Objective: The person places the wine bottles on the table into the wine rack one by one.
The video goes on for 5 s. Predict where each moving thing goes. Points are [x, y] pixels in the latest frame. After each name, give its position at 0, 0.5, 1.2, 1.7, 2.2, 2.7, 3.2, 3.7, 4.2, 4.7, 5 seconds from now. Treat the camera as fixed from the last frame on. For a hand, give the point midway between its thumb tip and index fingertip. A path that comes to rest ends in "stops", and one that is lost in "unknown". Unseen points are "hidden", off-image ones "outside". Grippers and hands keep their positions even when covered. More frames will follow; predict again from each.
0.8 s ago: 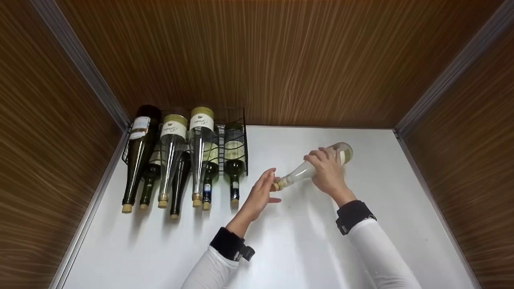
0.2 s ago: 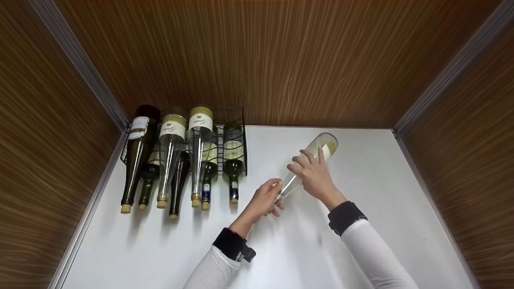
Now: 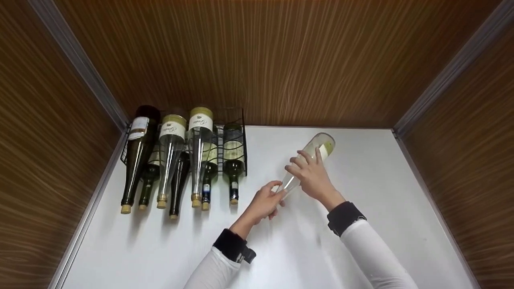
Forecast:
clear wine bottle with white and gold label: [306, 165] [303, 167] [285, 156] [267, 145] [245, 139] [229, 139] [229, 143] stops
left hand: [290, 184] [287, 188] [277, 179] [263, 171] [243, 164] [232, 164] [233, 164] [233, 165] stops
right hand: [299, 170] [296, 172] [295, 164] [288, 162] unknown

